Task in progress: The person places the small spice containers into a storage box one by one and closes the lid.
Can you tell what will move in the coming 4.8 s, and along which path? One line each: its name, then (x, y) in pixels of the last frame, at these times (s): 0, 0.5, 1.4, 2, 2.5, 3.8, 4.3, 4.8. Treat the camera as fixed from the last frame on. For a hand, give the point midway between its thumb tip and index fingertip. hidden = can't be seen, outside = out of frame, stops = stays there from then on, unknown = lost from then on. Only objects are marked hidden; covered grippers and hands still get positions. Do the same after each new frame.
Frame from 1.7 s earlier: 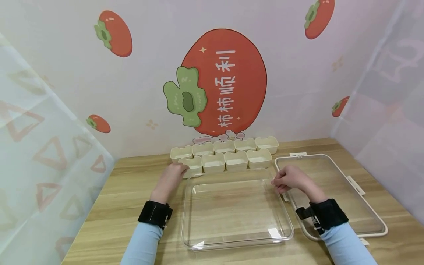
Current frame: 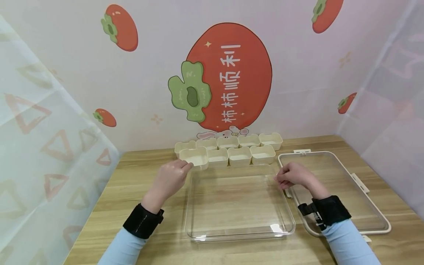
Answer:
small cream spice container: (195, 158) (199, 165) (206, 175) (206, 179) (206, 180) stops
left hand: (185, 167) (188, 175) (192, 185) (191, 188) (191, 189) (193, 189) (200, 182) (206, 165)

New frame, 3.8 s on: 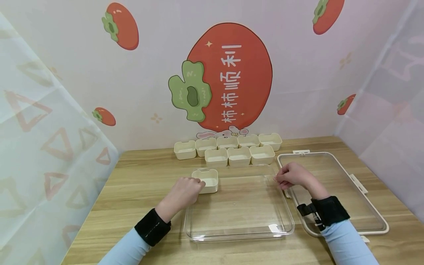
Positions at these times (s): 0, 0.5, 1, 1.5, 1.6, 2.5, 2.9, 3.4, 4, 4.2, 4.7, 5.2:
small cream spice container: (216, 158) (216, 158) (216, 158) (216, 158) (216, 158) (216, 158) (219, 159) (220, 159) (220, 160) (220, 157) (225, 153) (230, 156)
left hand: (193, 189) (200, 182) (205, 165) (212, 156) (212, 156) (208, 159) (206, 159) (209, 157) (209, 155) (209, 155) (213, 155) (216, 159)

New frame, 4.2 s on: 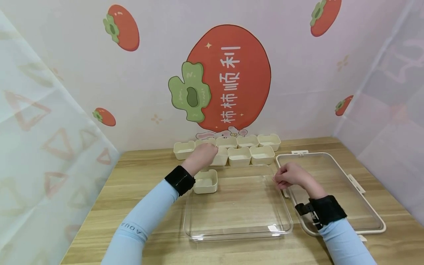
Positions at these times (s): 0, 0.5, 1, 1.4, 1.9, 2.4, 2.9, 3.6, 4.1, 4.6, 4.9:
small cream spice container: (219, 157) (224, 153) (228, 155) (231, 160) (232, 165) (235, 170) (236, 175) (236, 178) stops
left hand: (209, 155) (213, 155) (216, 158) (217, 164) (217, 170) (219, 176) (222, 180) (223, 183) stops

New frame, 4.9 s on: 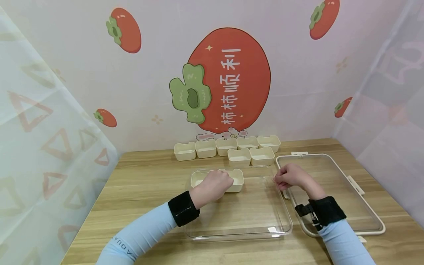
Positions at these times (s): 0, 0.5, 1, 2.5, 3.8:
left hand: (221, 185) (221, 185) (221, 185) (220, 184) (231, 157)

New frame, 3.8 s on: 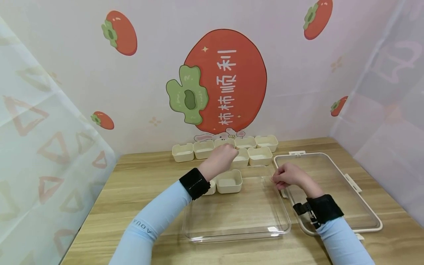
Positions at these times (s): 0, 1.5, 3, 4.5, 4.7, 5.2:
small cream spice container: (241, 158) (241, 158) (240, 158) (247, 150) (248, 153) (251, 159)
left hand: (229, 158) (231, 157) (230, 156) (233, 156) (234, 159) (236, 164)

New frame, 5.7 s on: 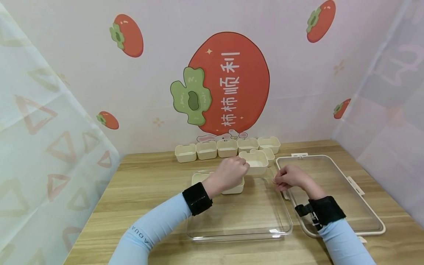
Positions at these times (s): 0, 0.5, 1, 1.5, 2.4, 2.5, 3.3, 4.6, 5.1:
small cream spice container: (255, 163) (258, 167) (259, 170) (260, 173) (260, 179) stops
left hand: (239, 169) (242, 174) (243, 178) (244, 180) (243, 187) stops

